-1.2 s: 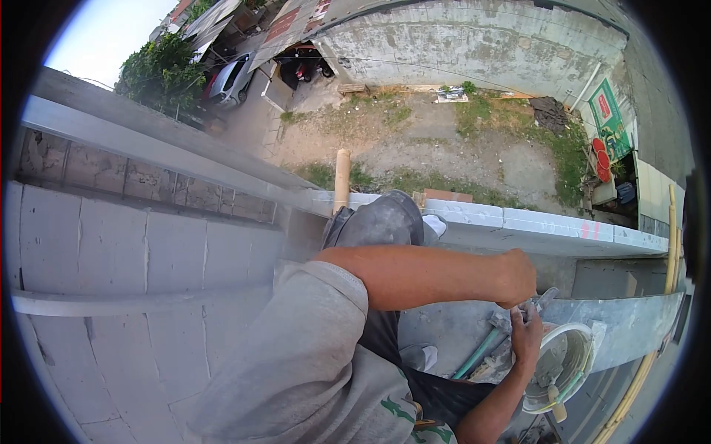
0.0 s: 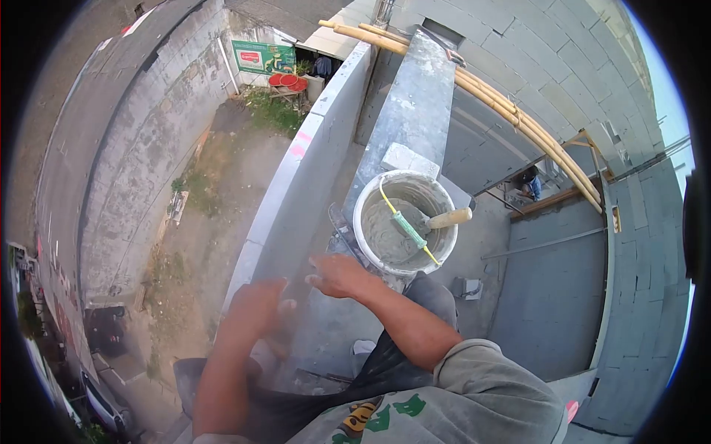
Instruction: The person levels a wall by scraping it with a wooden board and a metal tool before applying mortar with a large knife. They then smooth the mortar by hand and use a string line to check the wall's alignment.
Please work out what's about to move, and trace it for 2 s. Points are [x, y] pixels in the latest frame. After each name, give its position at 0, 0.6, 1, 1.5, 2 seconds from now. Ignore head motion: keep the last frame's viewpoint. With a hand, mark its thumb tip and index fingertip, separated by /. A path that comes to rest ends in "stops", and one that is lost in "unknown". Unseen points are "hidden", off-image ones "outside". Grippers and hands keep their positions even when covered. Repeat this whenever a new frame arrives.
thin string line: [298, 277] [306, 281] [311, 280] [317, 288] [317, 289]
left hand: [292, 307]/[283, 283] [303, 311]/[294, 288] [310, 312]/[300, 289] [319, 324]/[310, 303] [325, 328]/[315, 308]

